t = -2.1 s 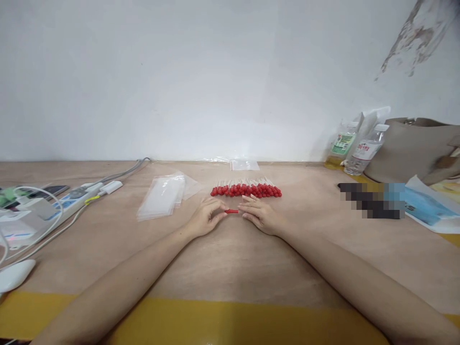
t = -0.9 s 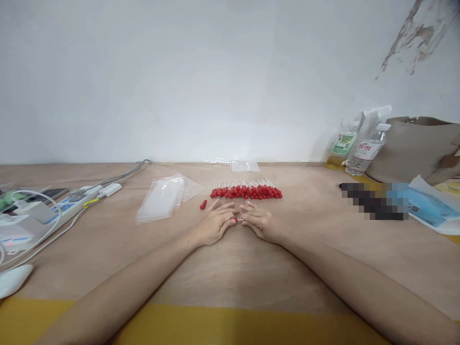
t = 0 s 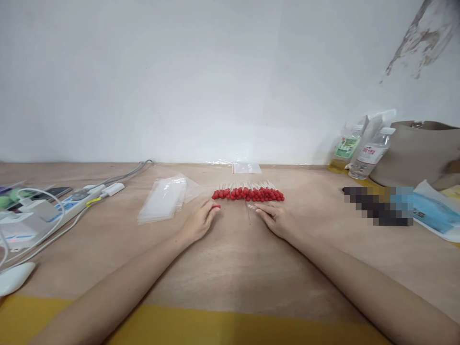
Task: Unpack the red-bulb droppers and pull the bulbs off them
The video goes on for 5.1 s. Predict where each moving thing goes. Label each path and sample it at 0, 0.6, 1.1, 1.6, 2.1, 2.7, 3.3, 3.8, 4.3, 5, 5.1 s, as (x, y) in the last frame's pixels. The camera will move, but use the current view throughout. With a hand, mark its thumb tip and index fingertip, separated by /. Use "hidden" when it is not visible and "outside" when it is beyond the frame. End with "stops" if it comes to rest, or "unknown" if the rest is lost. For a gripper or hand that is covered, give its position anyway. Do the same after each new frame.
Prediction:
red dropper bulb: (217, 206) (205, 205) hidden hidden hidden (205, 205) stops
red dropper bulb: hidden hidden hidden (217, 196) (234, 217) (237, 219) (239, 222) (239, 224) (239, 225) (237, 224) (219, 211)
clear glass dropper tube: hidden hidden hidden hidden (243, 218) hidden hidden (244, 224) (245, 225) (244, 225) (266, 211)
left hand: (216, 208)/(220, 208) (205, 201)/(201, 195) (228, 191)/(223, 190) (219, 197)/(219, 196) (229, 219)/(229, 217) (241, 220)/(242, 219) (239, 224)/(238, 226) (237, 225)/(237, 229) (236, 227)/(238, 231) (230, 223)/(238, 221) (223, 218)/(231, 218)
right hand: (261, 210)/(254, 206) (252, 212)/(251, 213) (245, 220)/(250, 213) (251, 213)/(256, 193) (246, 223)/(239, 212) (246, 223)/(239, 216) (250, 225)/(242, 223) (251, 226)/(242, 224) (253, 225)/(242, 224) (261, 222)/(247, 220) (267, 216)/(256, 213)

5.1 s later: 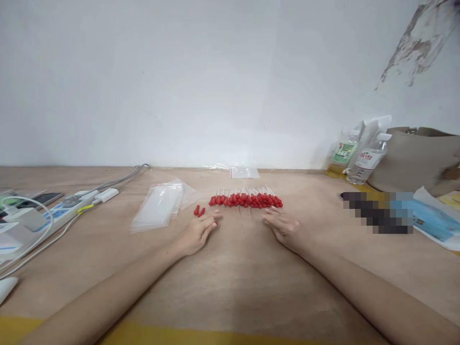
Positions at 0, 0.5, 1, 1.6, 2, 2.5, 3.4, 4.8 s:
red dropper bulb: (216, 219) (191, 200) (193, 204) (194, 207) (194, 208) stops
clear glass dropper tube: (264, 219) (256, 211) (247, 215) hidden hidden hidden hidden hidden
red dropper bulb: hidden hidden hidden (219, 198) (212, 206) (232, 232) (233, 235) (204, 222)
clear glass dropper tube: hidden hidden hidden hidden (225, 200) (242, 231) (240, 236) (274, 217)
left hand: (221, 227)/(229, 226) (193, 201)/(193, 194) (200, 206)/(196, 201) (222, 202)/(222, 196) (212, 210)/(211, 202) (223, 234)/(228, 228) (238, 238)/(237, 238) (207, 219)/(210, 220)
right hand: (267, 225)/(255, 221) (262, 215)/(257, 213) (245, 221)/(247, 221) (246, 221)/(248, 216) (254, 220)/(254, 204) (247, 238)/(241, 227) (244, 237)/(240, 236) (274, 221)/(266, 217)

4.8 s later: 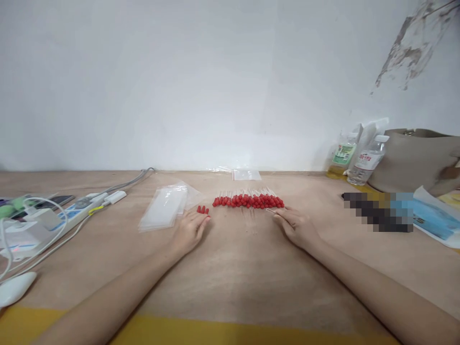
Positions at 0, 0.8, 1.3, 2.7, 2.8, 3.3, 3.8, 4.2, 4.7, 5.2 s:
red dropper bulb: (208, 218) (199, 212) (194, 209) stops
clear glass dropper tube: (275, 214) (248, 211) hidden hidden hidden hidden hidden hidden hidden hidden
red dropper bulb: hidden hidden (228, 196) (238, 229) (240, 230) (238, 233) (237, 236) (192, 196) (190, 203) (189, 210)
clear glass dropper tube: hidden hidden hidden (247, 230) (247, 231) (245, 234) (242, 236) (259, 210) (255, 218) hidden
left hand: (210, 216)/(213, 218) (201, 204)/(200, 199) (234, 197)/(233, 195) (237, 234)/(242, 218) (242, 236)/(245, 222) (242, 234)/(242, 237) (233, 233)/(232, 239) (192, 198)/(196, 197) (196, 201)/(193, 196) (220, 199)/(214, 200)
right hand: (274, 218)/(267, 214) (248, 214)/(249, 217) (242, 226)/(244, 218) (251, 233)/(242, 226) (250, 234)/(241, 227) (249, 238)/(241, 235) (260, 236)/(246, 234) (269, 215)/(261, 209) (256, 220)/(257, 219) (255, 222)/(256, 214)

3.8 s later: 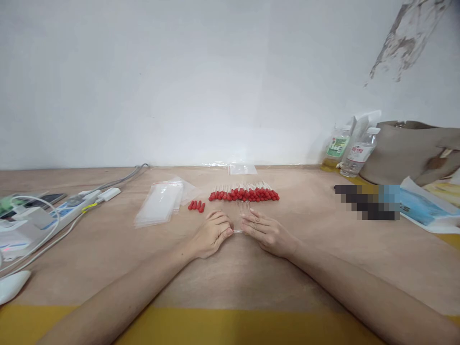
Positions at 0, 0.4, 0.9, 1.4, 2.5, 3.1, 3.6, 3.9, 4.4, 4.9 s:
red dropper bulb: (232, 231) (187, 193) (186, 200) (185, 207) stops
clear glass dropper tube: (238, 231) (255, 205) (251, 213) hidden hidden hidden hidden hidden hidden hidden
red dropper bulb: hidden hidden hidden (212, 195) (233, 220) (236, 225) (236, 226) (237, 228) (234, 232) (182, 195)
clear glass dropper tube: hidden hidden hidden hidden (243, 220) (242, 226) (241, 228) (241, 229) (240, 232) (259, 205)
left hand: (229, 228)/(228, 235) (188, 195)/(192, 194) (192, 198)/(189, 194) (216, 195)/(210, 197) (227, 223)/(226, 223) (238, 227)/(239, 223) (237, 229)/(238, 231) (236, 230)/(237, 235) (233, 231)/(234, 237) (184, 195)/(185, 190)
right hand: (255, 231)/(242, 228) (264, 209)/(256, 204) (252, 215)/(253, 214) (251, 217)/(252, 209) (247, 224)/(241, 218) (243, 227)/(236, 220) (246, 230)/(238, 229) (249, 231)/(239, 229) (256, 233)/(244, 229) (267, 211)/(259, 205)

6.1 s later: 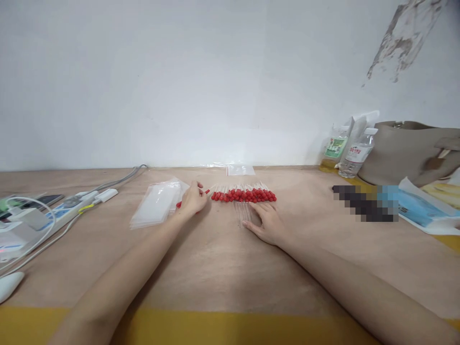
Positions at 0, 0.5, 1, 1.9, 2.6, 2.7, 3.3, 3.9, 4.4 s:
red dropper bulb: (206, 192) (226, 219) (233, 224) (231, 228) (179, 201) (178, 201) hidden hidden hidden
clear glass dropper tube: (215, 187) (241, 218) (239, 224) (238, 228) (260, 207) (259, 209) hidden hidden hidden
red dropper bulb: hidden hidden hidden hidden hidden hidden (222, 194) (224, 188) (222, 221)
clear glass dropper tube: hidden hidden hidden hidden hidden hidden hidden (227, 177) (235, 214)
left hand: (203, 194)/(203, 189) (221, 223)/(222, 222) (234, 228)/(238, 220) (233, 228)/(235, 231) (183, 200)/(184, 193) (184, 200)/(183, 194) (230, 192)/(226, 192) (223, 186)/(222, 192) (218, 228)/(218, 229)
right hand: (246, 221)/(248, 204) (246, 223)/(245, 204) (242, 225)/(238, 223) (245, 229)/(240, 229) (266, 213)/(262, 208) (265, 213)/(260, 211) (249, 218)/(251, 208) (250, 218)/(252, 203) (245, 229)/(241, 206)

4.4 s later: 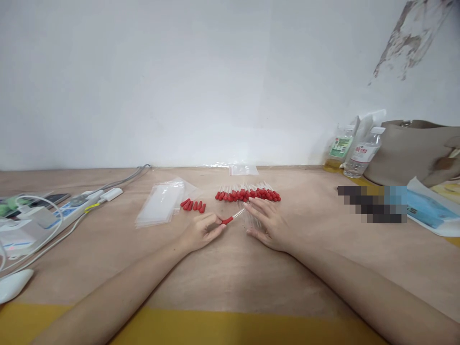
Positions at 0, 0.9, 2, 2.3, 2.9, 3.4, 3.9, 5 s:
red dropper bulb: (227, 220) (234, 224) (197, 195) (183, 194) hidden hidden hidden hidden
clear glass dropper tube: (239, 213) (240, 226) (263, 206) (259, 206) hidden hidden hidden hidden
red dropper bulb: hidden hidden hidden hidden hidden (219, 196) (221, 201) (236, 223)
clear glass dropper tube: hidden hidden hidden hidden hidden hidden (237, 200) (241, 224)
left hand: (222, 227)/(223, 228) (236, 227)/(239, 225) (197, 199)/(202, 196) (185, 196)/(182, 189) (192, 191)/(191, 190) (219, 192)/(213, 195) (219, 203)/(218, 204) (238, 226)/(239, 223)
right hand: (250, 229)/(246, 205) (242, 229)/(236, 222) (269, 211)/(261, 204) (269, 210)/(265, 210) (254, 217)/(255, 211) (257, 213)/(258, 198) (259, 215)/(260, 193) (244, 225)/(239, 225)

